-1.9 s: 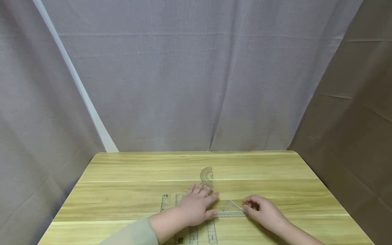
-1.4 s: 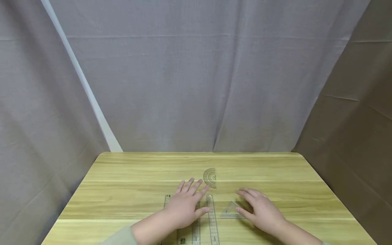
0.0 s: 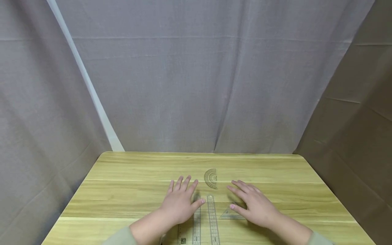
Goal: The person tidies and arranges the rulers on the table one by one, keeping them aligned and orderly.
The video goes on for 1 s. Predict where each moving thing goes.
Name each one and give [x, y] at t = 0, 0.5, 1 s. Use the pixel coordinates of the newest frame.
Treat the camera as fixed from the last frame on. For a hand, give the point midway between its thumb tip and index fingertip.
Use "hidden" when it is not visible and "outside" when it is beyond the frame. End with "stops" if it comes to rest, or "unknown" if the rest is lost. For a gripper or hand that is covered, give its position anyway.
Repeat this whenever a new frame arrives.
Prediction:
right hand: [235, 195] [231, 188] [227, 183]

